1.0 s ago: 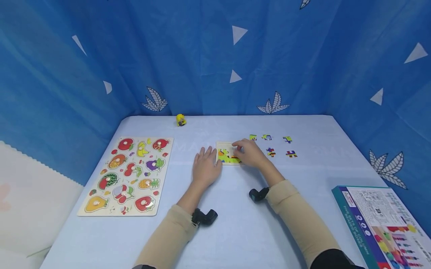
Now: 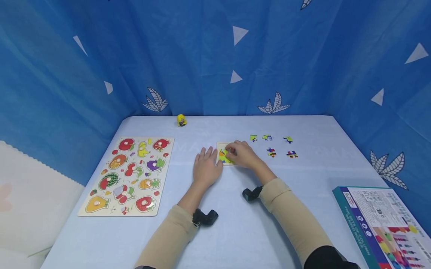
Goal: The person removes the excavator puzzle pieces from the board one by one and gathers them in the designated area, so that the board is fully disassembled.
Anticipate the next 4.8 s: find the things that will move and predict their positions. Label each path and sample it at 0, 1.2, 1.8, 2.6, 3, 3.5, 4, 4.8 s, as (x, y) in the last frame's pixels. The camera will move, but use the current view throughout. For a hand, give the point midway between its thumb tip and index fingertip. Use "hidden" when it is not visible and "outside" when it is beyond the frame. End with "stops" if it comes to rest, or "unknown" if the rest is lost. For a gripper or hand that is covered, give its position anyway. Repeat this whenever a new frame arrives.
green and orange puzzle piece: (224, 153) (223, 151) (235, 149) (256, 150) (255, 151) (255, 152) hidden hidden
right hand: (225, 153) (223, 151) (236, 147) (258, 149) (258, 151) (256, 150) (242, 154) (237, 159)

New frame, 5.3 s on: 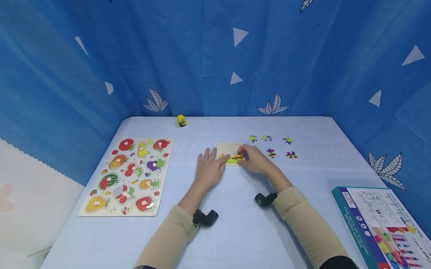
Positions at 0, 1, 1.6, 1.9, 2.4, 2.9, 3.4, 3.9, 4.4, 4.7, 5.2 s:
green corner puzzle piece with red stripe: (239, 158) (264, 164) (293, 170) (297, 171) stops
lime green edge puzzle piece: (231, 161) (231, 161) (231, 161) (231, 161) (231, 161) (231, 161) (231, 161) (230, 161) (231, 160) (233, 159) (252, 164)
right hand: (237, 159) (263, 163) (292, 169) (296, 171) (295, 171) (278, 164) (244, 159) (233, 161) (233, 161) (236, 159) (255, 163)

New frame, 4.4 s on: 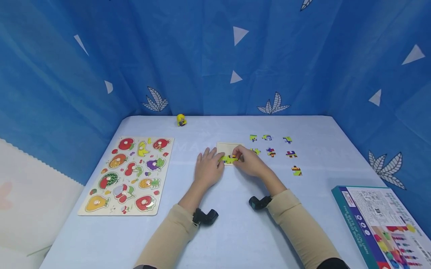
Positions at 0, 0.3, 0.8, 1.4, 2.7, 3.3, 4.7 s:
lime green edge puzzle piece: (231, 159) (233, 158) (252, 163) (272, 167) (274, 167) hidden (274, 167)
right hand: (233, 160) (236, 158) (255, 163) (277, 167) (276, 168) (249, 156) (224, 156)

